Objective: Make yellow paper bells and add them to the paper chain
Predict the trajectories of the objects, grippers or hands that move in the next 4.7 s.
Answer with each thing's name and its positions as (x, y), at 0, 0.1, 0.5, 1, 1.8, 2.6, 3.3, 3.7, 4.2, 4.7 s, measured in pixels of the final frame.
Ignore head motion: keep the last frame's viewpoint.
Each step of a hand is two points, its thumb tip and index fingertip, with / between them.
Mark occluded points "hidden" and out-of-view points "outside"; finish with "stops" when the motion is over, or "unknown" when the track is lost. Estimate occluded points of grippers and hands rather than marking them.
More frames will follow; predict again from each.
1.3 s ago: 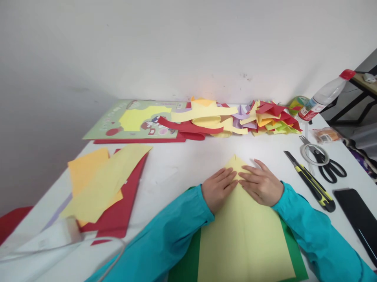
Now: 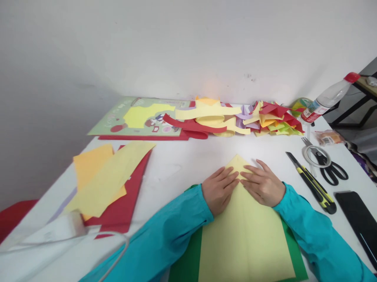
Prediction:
left hand: (231, 191)/(241, 181) (231, 191)/(241, 181) (231, 191)/(241, 181) (232, 191)/(241, 181) (235, 199)/(242, 185) stops

